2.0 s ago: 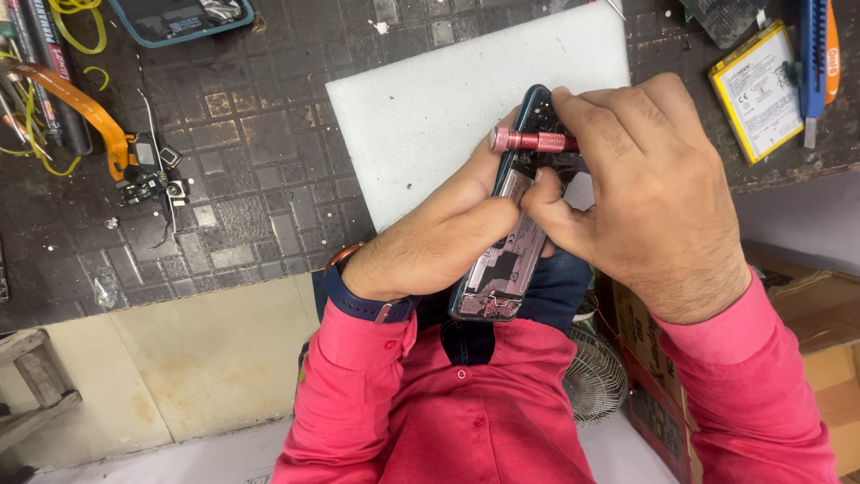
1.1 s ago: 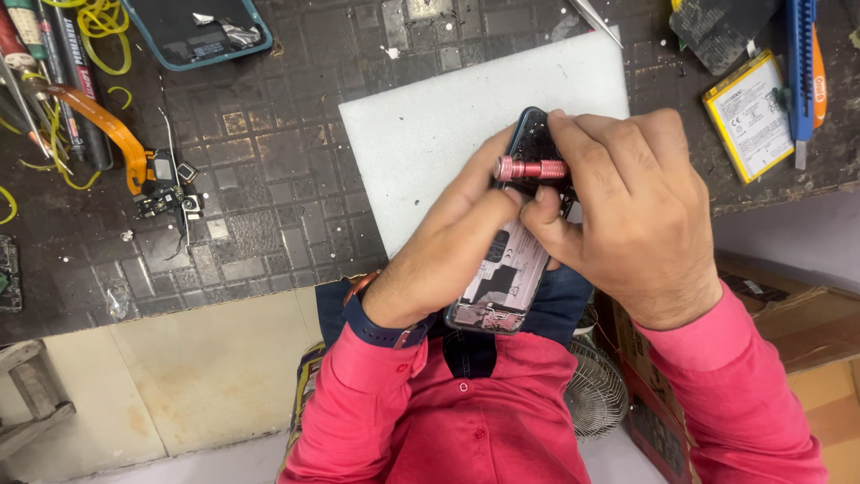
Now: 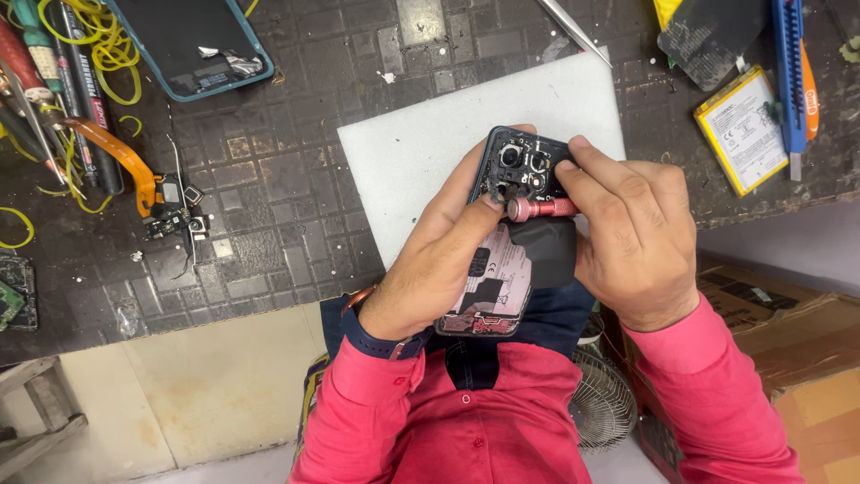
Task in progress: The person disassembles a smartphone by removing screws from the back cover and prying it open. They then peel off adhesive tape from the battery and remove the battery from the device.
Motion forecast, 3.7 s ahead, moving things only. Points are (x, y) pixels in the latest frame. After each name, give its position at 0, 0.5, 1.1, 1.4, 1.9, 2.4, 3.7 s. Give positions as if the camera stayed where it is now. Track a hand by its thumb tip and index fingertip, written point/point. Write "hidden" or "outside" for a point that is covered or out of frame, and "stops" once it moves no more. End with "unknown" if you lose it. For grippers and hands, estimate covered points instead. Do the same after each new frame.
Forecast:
red precision screwdriver: (562, 207) (601, 172) (629, 52) (619, 38) (612, 66) (602, 43) hidden
black motherboard cover plate: (528, 168) (538, 158) (548, 112) (543, 107) (540, 103) (541, 98) (463, 42)
left hand: (497, 196)/(524, 134) (499, 227)/(517, 136) (494, 236)/(508, 142) (491, 233)/(501, 139) (488, 233)/(497, 138) (491, 232)/(503, 146) (487, 236)/(504, 160)
right hand: (582, 194)/(568, 162) (570, 167)/(602, 158) (589, 88)/(596, 86) (582, 75)/(586, 85) (577, 71)/(566, 80) (567, 52)/(582, 71) (510, 18)/(530, 28)

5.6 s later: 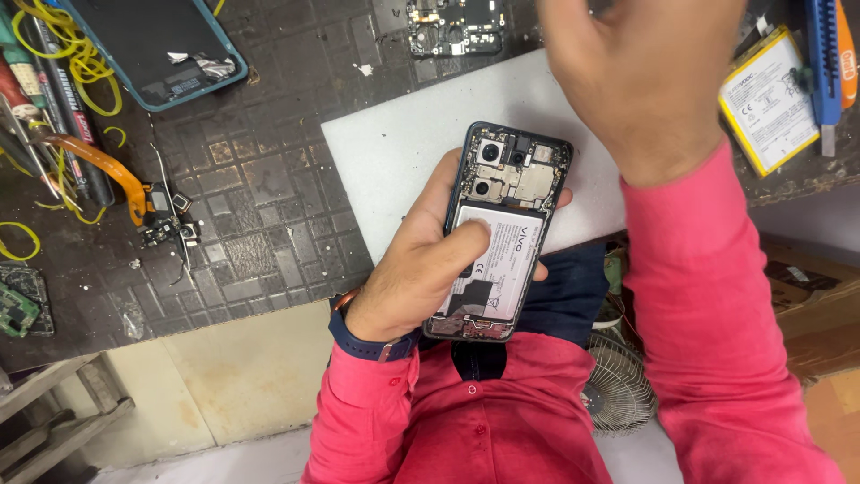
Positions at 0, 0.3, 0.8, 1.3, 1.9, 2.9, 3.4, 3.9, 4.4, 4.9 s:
opened blue smartphone: (499, 231) (504, 233) (502, 233) (500, 231) (498, 231) (495, 226) (492, 224) (489, 222) (475, 226) (478, 227)
red precision screwdriver: hidden (650, 164) (588, 226) (552, 236) (550, 230) (572, 218) (557, 230) (542, 233) (583, 255) (580, 243)
left hand: (484, 230)/(507, 149) (489, 229)/(510, 150) (488, 228)/(508, 152) (487, 232)/(499, 155) (484, 231)/(502, 156) (474, 226)/(495, 145) (474, 233)/(480, 143) (470, 230)/(479, 160) (459, 253)/(457, 176) (462, 261)/(453, 196)

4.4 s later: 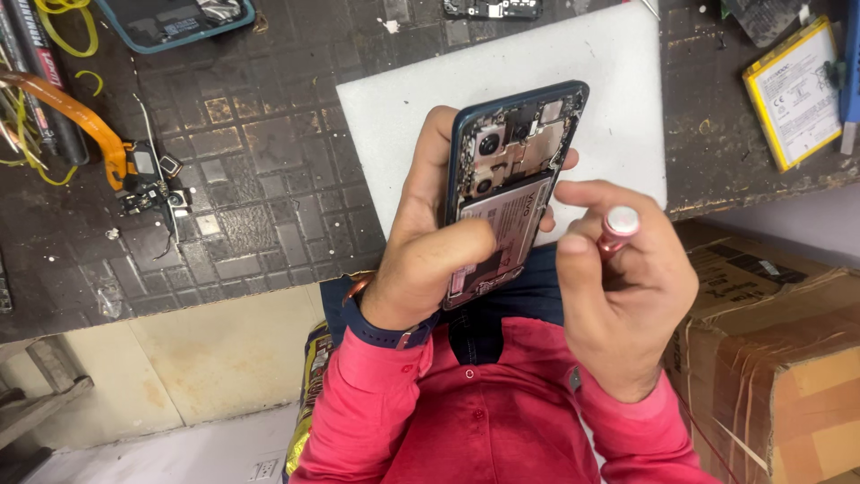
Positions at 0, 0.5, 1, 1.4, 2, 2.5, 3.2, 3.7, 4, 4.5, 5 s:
opened blue smartphone: (505, 202) (507, 203) (505, 200) (503, 200) (500, 199) (503, 198) (493, 195) (492, 196) (498, 193) (474, 194) (486, 193)
red precision screwdriver: (614, 238) (613, 225) (591, 236) (579, 238) (583, 200) (574, 229) (585, 181) (583, 201) (577, 200) (697, 165) (697, 75)
left hand: (485, 230)/(490, 147) (486, 238)/(483, 168) (492, 241)/(480, 163) (490, 234)/(476, 168) (488, 234)/(472, 155) (489, 235)/(477, 172) (485, 242)/(465, 158) (477, 247)/(458, 138) (486, 240)/(469, 156) (459, 218)/(463, 101) (469, 228)/(472, 106)
right hand: (566, 225)/(575, 187) (564, 218)/(563, 178) (550, 224)/(560, 185) (543, 228)/(559, 174) (547, 207)/(548, 164) (544, 227)/(561, 179) (556, 193)/(534, 165) (549, 209)/(556, 163) (545, 210)/(569, 165) (661, 187)/(685, 150) (691, 122)/(691, 81)

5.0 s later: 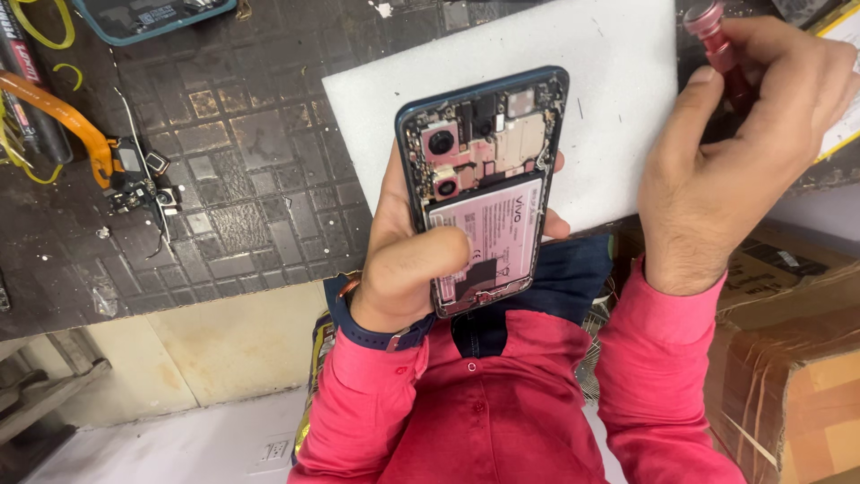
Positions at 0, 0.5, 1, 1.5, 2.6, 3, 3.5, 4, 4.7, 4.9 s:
opened blue smartphone: (484, 199) (503, 194) (464, 180) (451, 182) (444, 180) stops
red precision screwdriver: (726, 65) (709, 61) (688, 74) stops
left hand: (464, 238)/(471, 101) (476, 256)/(471, 178) (447, 208)/(484, 84) (436, 192)/(471, 90) (401, 187)/(441, 100) (409, 197)/(453, 91) (406, 204)/(454, 87) (417, 214)/(434, 99) (406, 182)/(426, 106) (405, 175)/(430, 105)
right hand: (716, 117)/(719, 71) (697, 118)/(693, 73) (683, 134)/(722, 85) (476, 283)/(484, 260) (446, 273)/(447, 232) (449, 265)/(452, 237) (443, 260)/(473, 216) (447, 251)/(459, 245) (448, 275)/(457, 258) (445, 285)/(463, 247)

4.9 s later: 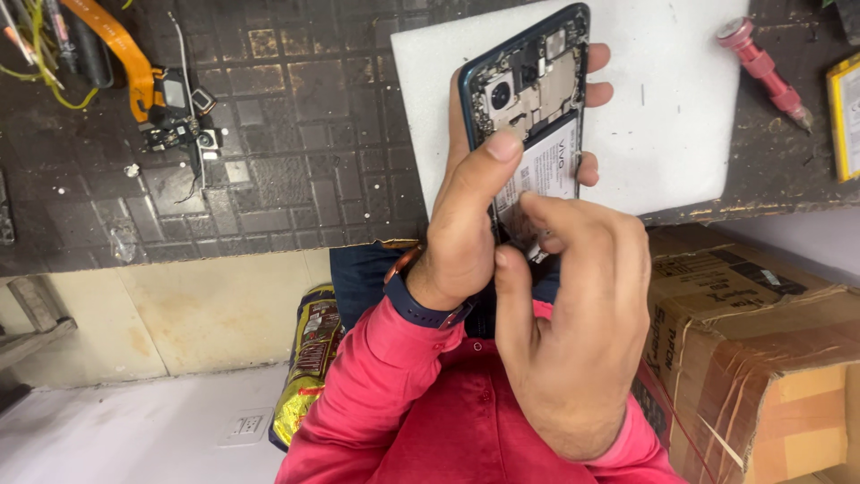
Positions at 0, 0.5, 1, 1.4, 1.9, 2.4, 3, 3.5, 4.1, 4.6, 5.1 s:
opened blue smartphone: (531, 145) (530, 143) (520, 142) (495, 149) (541, 141) (536, 136) (539, 141) (539, 142) (531, 144) (530, 141) (538, 144)
left hand: (499, 135)/(522, 70) (503, 139)/(524, 72) (497, 226)/(538, 37) (480, 229)/(514, 16) (502, 240)/(570, 32) (513, 210)/(580, 39) (520, 223)/(595, 50) (511, 227)/(585, 57) (491, 223)/(583, 67) (488, 216)/(577, 72) (489, 232)/(570, 71)
right hand: (509, 256)/(541, 218) (511, 250)/(530, 242) (478, 295)/(498, 263) (499, 278)/(529, 272) (544, 277)/(568, 297) (552, 278)/(562, 277) (590, 225)/(621, 192) (591, 220)/(609, 194) (569, 242)/(608, 204) (574, 241)/(607, 210) (556, 213)/(580, 194)

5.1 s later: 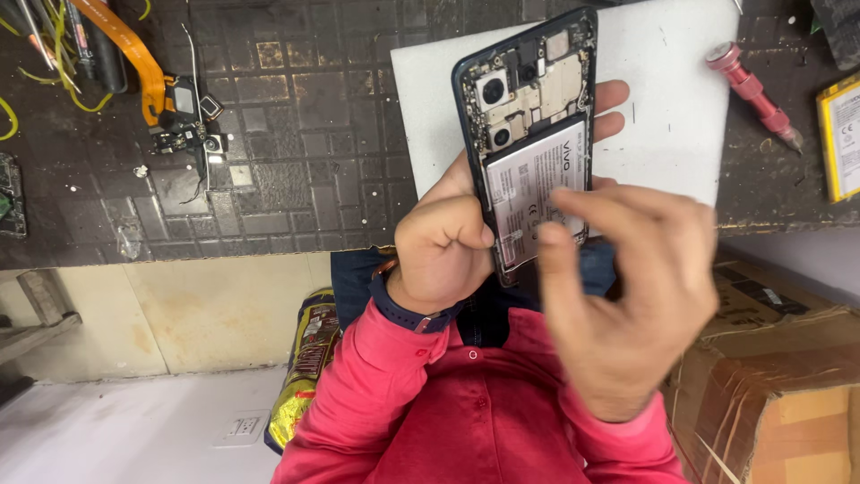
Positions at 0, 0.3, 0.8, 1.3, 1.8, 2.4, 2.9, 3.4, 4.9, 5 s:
opened blue smartphone: (529, 151) (521, 144) (526, 141) (535, 143) (532, 145) (528, 146) (505, 150) (496, 146) (506, 148) (504, 149)
left hand: (482, 235)/(561, 82) (476, 243)/(559, 80) (493, 241)/(560, 92) (490, 239)/(567, 92) (496, 244)/(565, 98) (494, 260)/(564, 85) (478, 200)/(533, 59) (474, 211)/(514, 53) (492, 233)/(525, 72) (492, 231)/(527, 72)
right hand: (548, 218)/(569, 199) (503, 218)/(525, 188) (513, 224)/(531, 211) (517, 219)/(541, 203) (525, 212)/(541, 211) (518, 217)/(527, 224) (487, 249)/(498, 225) (504, 270)/(544, 246) (518, 260)/(530, 257) (515, 258)/(523, 263)

